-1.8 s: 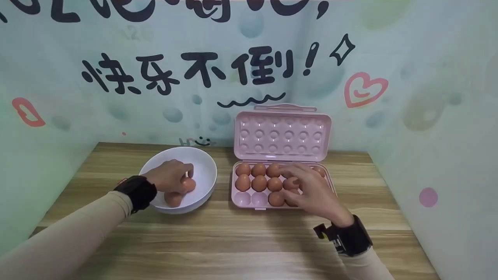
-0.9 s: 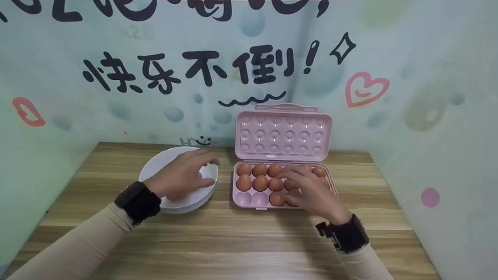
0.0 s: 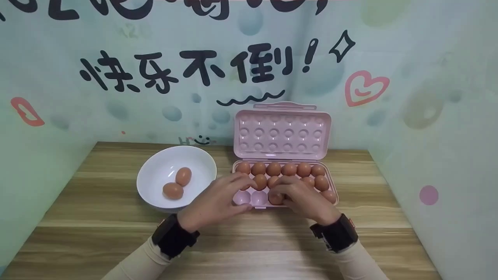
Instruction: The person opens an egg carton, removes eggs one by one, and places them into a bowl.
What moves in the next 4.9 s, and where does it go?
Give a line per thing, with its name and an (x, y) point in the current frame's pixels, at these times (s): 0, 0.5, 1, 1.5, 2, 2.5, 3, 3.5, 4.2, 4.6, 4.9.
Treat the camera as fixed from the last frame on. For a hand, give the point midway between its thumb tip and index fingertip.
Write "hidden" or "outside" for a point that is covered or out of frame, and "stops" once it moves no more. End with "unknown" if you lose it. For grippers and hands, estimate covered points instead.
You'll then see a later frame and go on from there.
brown egg: (275, 198) (275, 198) (275, 194) (272, 180) (269, 183) (266, 185) (249, 178) (206, 167) (189, 188) (189, 191) (189, 192)
left hand: (252, 191) (255, 191) (254, 185) (260, 179) (267, 180) (266, 180) (249, 171) (209, 161) (190, 182) (189, 184) (187, 185)
right hand: (274, 194) (272, 196) (272, 188) (272, 171) (270, 174) (268, 176) (276, 171) (295, 169) (303, 175) stops

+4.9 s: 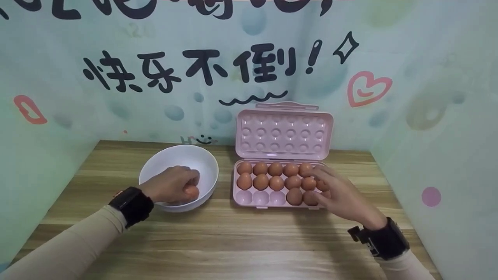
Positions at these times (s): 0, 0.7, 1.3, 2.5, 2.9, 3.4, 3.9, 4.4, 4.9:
brown egg: (294, 197) (294, 197) (294, 197) (294, 197) (294, 197) (293, 197) (294, 196) (287, 179) (275, 186)
left hand: (189, 184) (190, 177) (231, 175) (259, 194) (257, 195) (256, 193) (255, 190) (260, 180) (267, 182)
right hand: (307, 177) (305, 179) (299, 179) (295, 187) (293, 193) (290, 195) (291, 187) (287, 173) (277, 179)

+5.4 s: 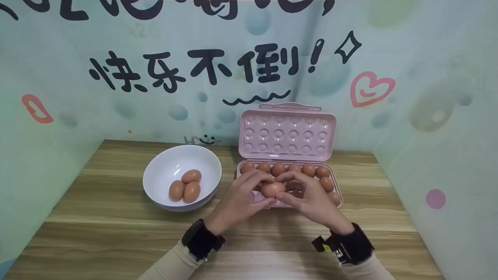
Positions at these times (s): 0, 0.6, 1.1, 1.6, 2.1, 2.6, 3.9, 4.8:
brown egg: (273, 190) (261, 180) (230, 167) (210, 169) (202, 181) (199, 186) hidden (200, 180)
left hand: (273, 185) (260, 173) (231, 162) (212, 164) (202, 174) (200, 177) (239, 174) (257, 188)
right hand: (276, 183) (283, 176) (297, 167) (297, 170) (298, 168) (298, 170) (307, 181) (309, 190)

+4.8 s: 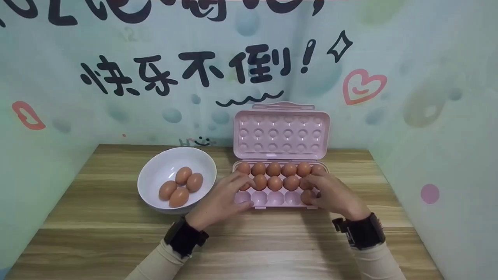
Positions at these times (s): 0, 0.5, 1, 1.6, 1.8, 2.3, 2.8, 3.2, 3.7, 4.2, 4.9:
brown egg: (308, 198) (308, 197) (308, 196) (308, 194) (306, 189) (283, 186) (268, 196) (262, 193) (217, 175) (192, 184) (189, 194)
left hand: (251, 189) (254, 191) (254, 193) (253, 191) (254, 189) (261, 188) (268, 192) (262, 188) (219, 170) (192, 180) (187, 185)
right hand: (304, 190) (305, 192) (306, 190) (306, 188) (300, 181) (282, 178) (268, 187) (271, 185) (298, 174) (319, 177) (327, 180)

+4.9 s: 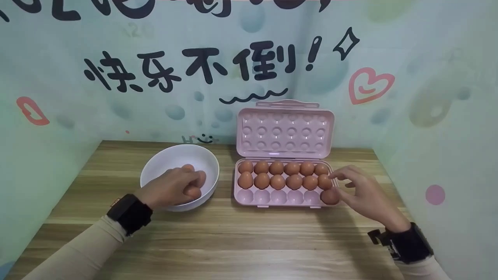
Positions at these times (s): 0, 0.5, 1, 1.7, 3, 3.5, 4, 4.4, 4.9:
brown egg: (330, 197) (330, 197) (330, 197) (330, 197) (328, 196) (328, 194) (302, 179) (281, 184) (267, 193)
left hand: (191, 183) (190, 184) (201, 170) (240, 183) (262, 197) (261, 194) (262, 185) (265, 184) (270, 188)
right hand: (331, 179) (332, 179) (329, 181) (325, 187) (327, 191) (324, 188) (299, 170) (281, 176) (269, 184)

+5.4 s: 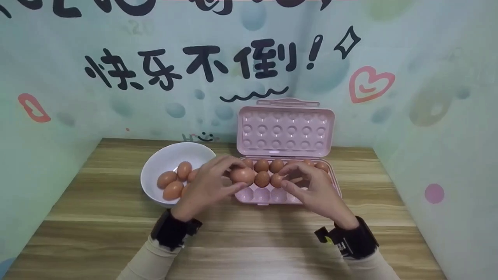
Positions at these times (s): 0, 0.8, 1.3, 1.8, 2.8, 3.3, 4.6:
brown egg: (242, 176) (201, 178) (201, 184) (201, 186) hidden hidden hidden
left hand: (245, 170) (200, 172) (200, 178) (199, 178) (226, 167) (231, 172) (230, 167)
right hand: (278, 174) (290, 166) (291, 167) (292, 167) (269, 169) (242, 174) (244, 167)

